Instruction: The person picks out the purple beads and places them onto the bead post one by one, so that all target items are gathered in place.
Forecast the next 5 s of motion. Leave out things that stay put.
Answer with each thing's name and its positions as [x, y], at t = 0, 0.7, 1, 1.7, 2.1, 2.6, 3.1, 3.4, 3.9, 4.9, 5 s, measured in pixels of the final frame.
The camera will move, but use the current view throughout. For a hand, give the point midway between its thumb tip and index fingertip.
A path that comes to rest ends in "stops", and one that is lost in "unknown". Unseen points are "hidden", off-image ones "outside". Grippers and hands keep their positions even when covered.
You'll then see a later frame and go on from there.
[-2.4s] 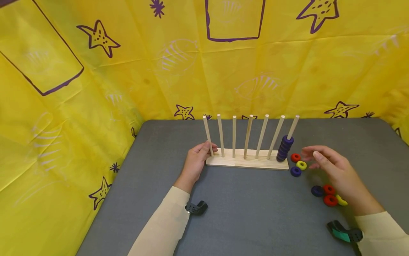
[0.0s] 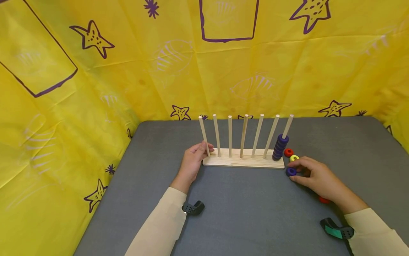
purple bead: [291, 172] [293, 167] [296, 166] [297, 161] [299, 157] [300, 152] [305, 137] [305, 127] [299, 117] [293, 115] [293, 116]
right hand: [288, 173] [291, 170] [292, 168] [294, 163] [295, 159] [297, 155] [302, 140] [301, 130] [296, 119] [291, 116] [290, 117]

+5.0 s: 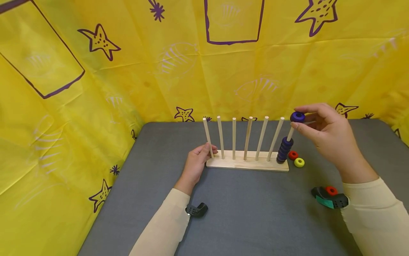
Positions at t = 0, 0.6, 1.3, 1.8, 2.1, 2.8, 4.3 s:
purple bead: [297, 117] [295, 121] [289, 136] stops
right hand: [295, 118] [292, 123] [294, 122] [298, 122] [303, 124] [312, 140] [313, 178]

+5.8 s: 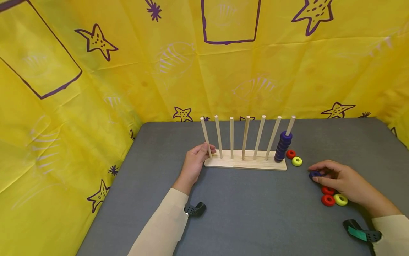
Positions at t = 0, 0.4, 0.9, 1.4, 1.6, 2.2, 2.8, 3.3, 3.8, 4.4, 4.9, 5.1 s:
purple bead: [315, 176] [314, 172] [316, 169] [316, 167] [316, 164] [312, 155] [306, 136] [299, 124] [298, 117] [296, 115] [292, 118] [292, 119]
right hand: [312, 174] [313, 173] [314, 170] [315, 167] [315, 165] [309, 157] [305, 138] [298, 126] [297, 117] [294, 114] [291, 118] [291, 119]

